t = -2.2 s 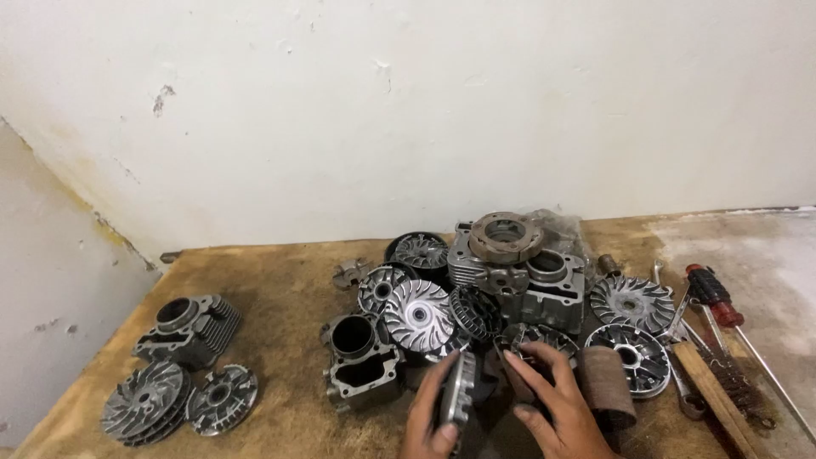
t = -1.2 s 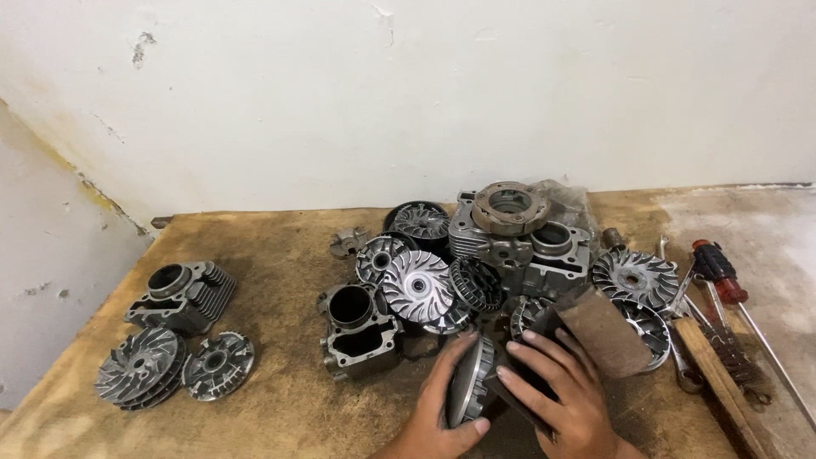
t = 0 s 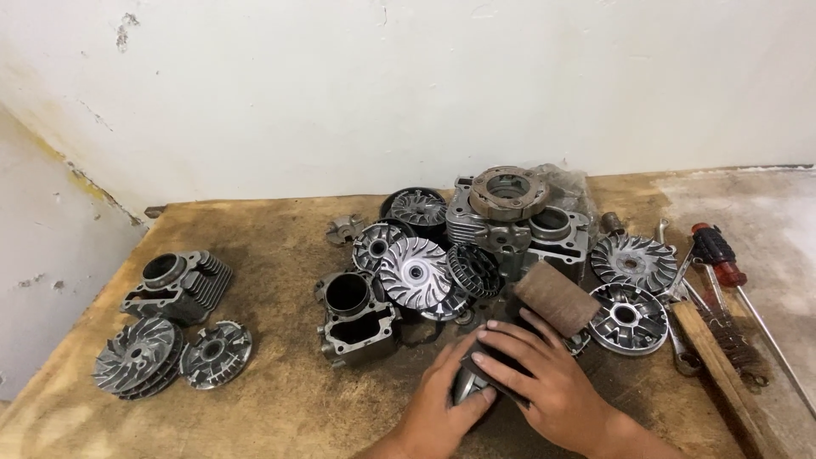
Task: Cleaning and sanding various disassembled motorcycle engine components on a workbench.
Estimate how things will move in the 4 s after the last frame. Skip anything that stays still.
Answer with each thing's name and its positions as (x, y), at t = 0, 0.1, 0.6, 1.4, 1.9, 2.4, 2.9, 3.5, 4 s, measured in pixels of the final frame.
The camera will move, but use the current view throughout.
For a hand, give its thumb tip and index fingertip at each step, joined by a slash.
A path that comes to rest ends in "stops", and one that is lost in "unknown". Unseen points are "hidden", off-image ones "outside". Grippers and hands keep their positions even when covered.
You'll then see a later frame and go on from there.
ribbed metal variator pulley: (469, 379) (469, 382) (464, 384) (474, 375) (476, 388) (474, 393) (473, 383) (472, 395) (462, 384)
brown roll of sandpaper: (549, 303) (547, 303) (553, 311) (546, 301) (553, 297) (547, 302) (538, 298) (546, 307) (545, 335)
left hand: (485, 398)/(485, 331) (498, 405)/(484, 328) (484, 392)/(487, 331) (490, 402)/(483, 330) (491, 427)/(490, 328) (487, 435)/(487, 334) (485, 426)/(493, 336) (488, 427)/(501, 361) (478, 430)/(479, 319)
right hand: (504, 387)/(475, 357) (504, 380)/(475, 352) (523, 385)/(471, 365) (498, 373)/(476, 344) (505, 371)/(483, 350) (504, 385)/(486, 358) (488, 395)/(479, 338) (493, 405)/(476, 370) (509, 381)/(472, 390)

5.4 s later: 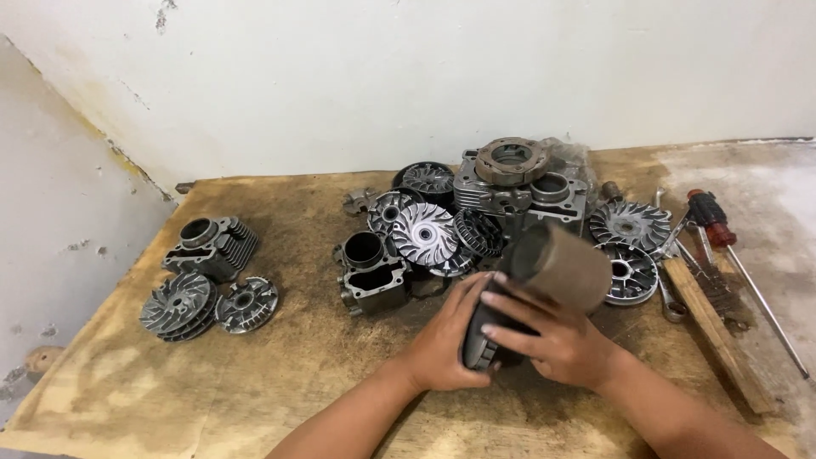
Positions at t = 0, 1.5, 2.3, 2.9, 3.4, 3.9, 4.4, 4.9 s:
ribbed metal variator pulley: (478, 339) (483, 340) (481, 330) (476, 334) (482, 330) (476, 343) (492, 326) (465, 303)
brown roll of sandpaper: (556, 272) (537, 271) (553, 258) (553, 293) (560, 264) (545, 299) (555, 247) (577, 254)
left hand: (495, 377)/(496, 272) (504, 368)/(506, 281) (495, 366)/(496, 270) (494, 369)/(497, 278) (494, 366)/(495, 276) (496, 375)/(505, 280) (481, 324)/(495, 296) (446, 285)/(454, 265)
right hand: (511, 323)/(481, 331) (517, 324)/(481, 320) (522, 316)/(496, 304) (525, 332)/(486, 343) (520, 323)/(492, 316) (504, 346)/(481, 350) (527, 303)/(508, 277) (538, 310)/(523, 289)

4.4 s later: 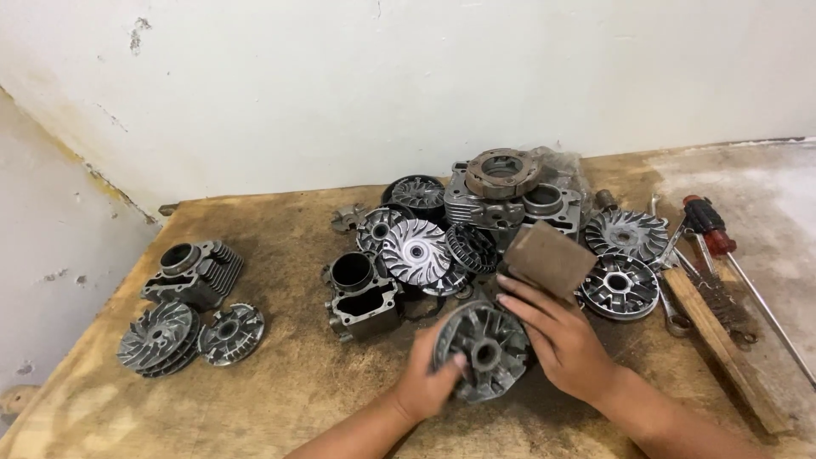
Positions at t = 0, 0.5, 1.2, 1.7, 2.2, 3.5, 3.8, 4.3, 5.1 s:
ribbed metal variator pulley: (483, 352) (456, 324) (461, 317) (465, 313) (458, 309) (460, 312) (461, 315) (461, 313) (456, 308)
brown roll of sandpaper: (546, 264) (570, 271) (551, 297) (576, 278) (559, 283) (570, 274) (554, 321) (575, 279) (539, 309)
left hand: (471, 352)/(486, 318) (435, 306)/(443, 283) (444, 315)/(447, 282) (451, 320)/(444, 281) (446, 319)/(432, 281) (451, 322)/(439, 280) (452, 327)/(447, 284) (454, 321)/(450, 294) (450, 320)/(440, 284)
right hand: (520, 323)/(498, 297) (531, 331)/(514, 311) (509, 350)/(485, 349) (523, 327)/(501, 305) (516, 341)/(489, 317) (521, 329)/(493, 304) (497, 350)/(468, 356) (515, 322)/(488, 307) (501, 346)/(459, 358)

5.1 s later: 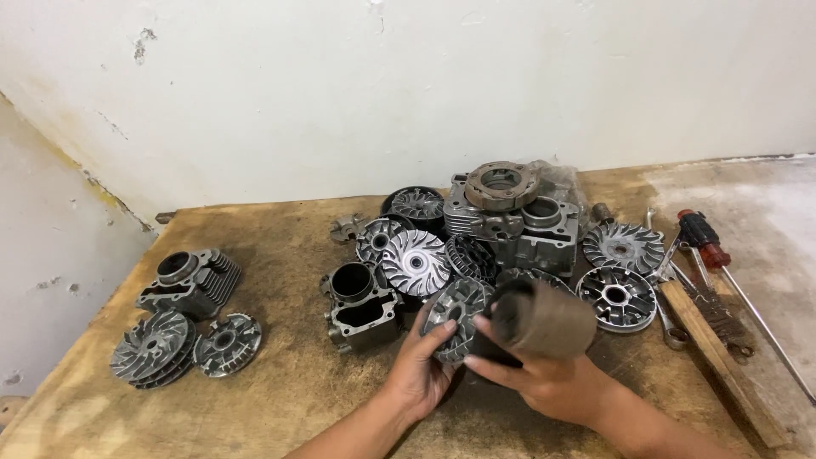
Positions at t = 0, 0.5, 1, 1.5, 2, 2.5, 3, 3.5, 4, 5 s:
ribbed metal variator pulley: (458, 319) (461, 321) (462, 325) (456, 321) (456, 317) (459, 289) (465, 322) (468, 323) (458, 327) (467, 330)
brown roll of sandpaper: (541, 320) (590, 273) (563, 295) (544, 316) (569, 289) (599, 238) (573, 289) (594, 276) (574, 292) (587, 286)
left hand: (452, 331)/(442, 295) (445, 324)/(435, 299) (446, 323)/(449, 304) (444, 322)/(438, 294) (442, 320)/(423, 294) (457, 302)/(437, 267) (468, 338)/(455, 311) (463, 345)/(464, 313) (471, 333)/(471, 308) (468, 337)/(469, 305)
right hand: (503, 357)/(462, 369) (549, 321)/(508, 303) (530, 338)/(487, 338) (512, 371)/(476, 368) (531, 331)/(493, 331) (531, 295)/(517, 261) (506, 319)/(498, 272) (516, 318)/(489, 295) (504, 342)/(462, 332) (518, 320)/(477, 305)

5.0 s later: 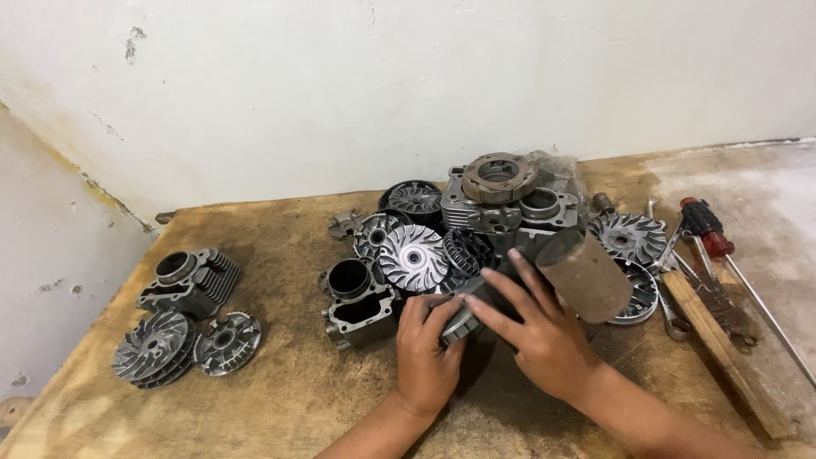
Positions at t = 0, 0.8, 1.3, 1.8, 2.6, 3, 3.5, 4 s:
brown roll of sandpaper: (579, 275) (572, 287) (544, 312) (564, 292) (568, 273) (564, 272) (559, 280) (538, 272)
right hand: (512, 311)/(469, 296) (509, 314)/(465, 303) (495, 348)/(451, 338) (515, 313)/(468, 303) (511, 316)/(475, 293) (510, 318)/(469, 301) (501, 325)/(471, 294) (486, 315)/(445, 293)

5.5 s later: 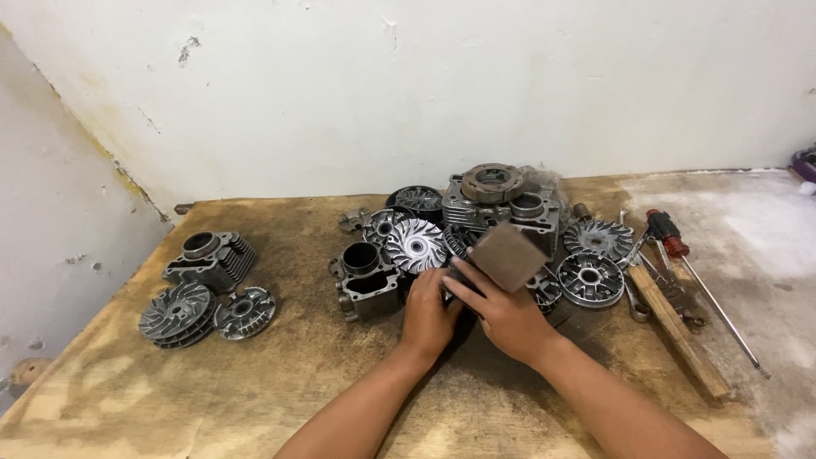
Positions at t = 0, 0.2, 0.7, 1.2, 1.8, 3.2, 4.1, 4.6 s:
brown roll of sandpaper: (506, 258) (520, 249) (515, 249) (519, 247) stops
right hand: (482, 298)/(444, 277) (485, 290)/(452, 264) (486, 287)/(451, 264) (489, 285)/(455, 261) (495, 282)/(461, 253) stops

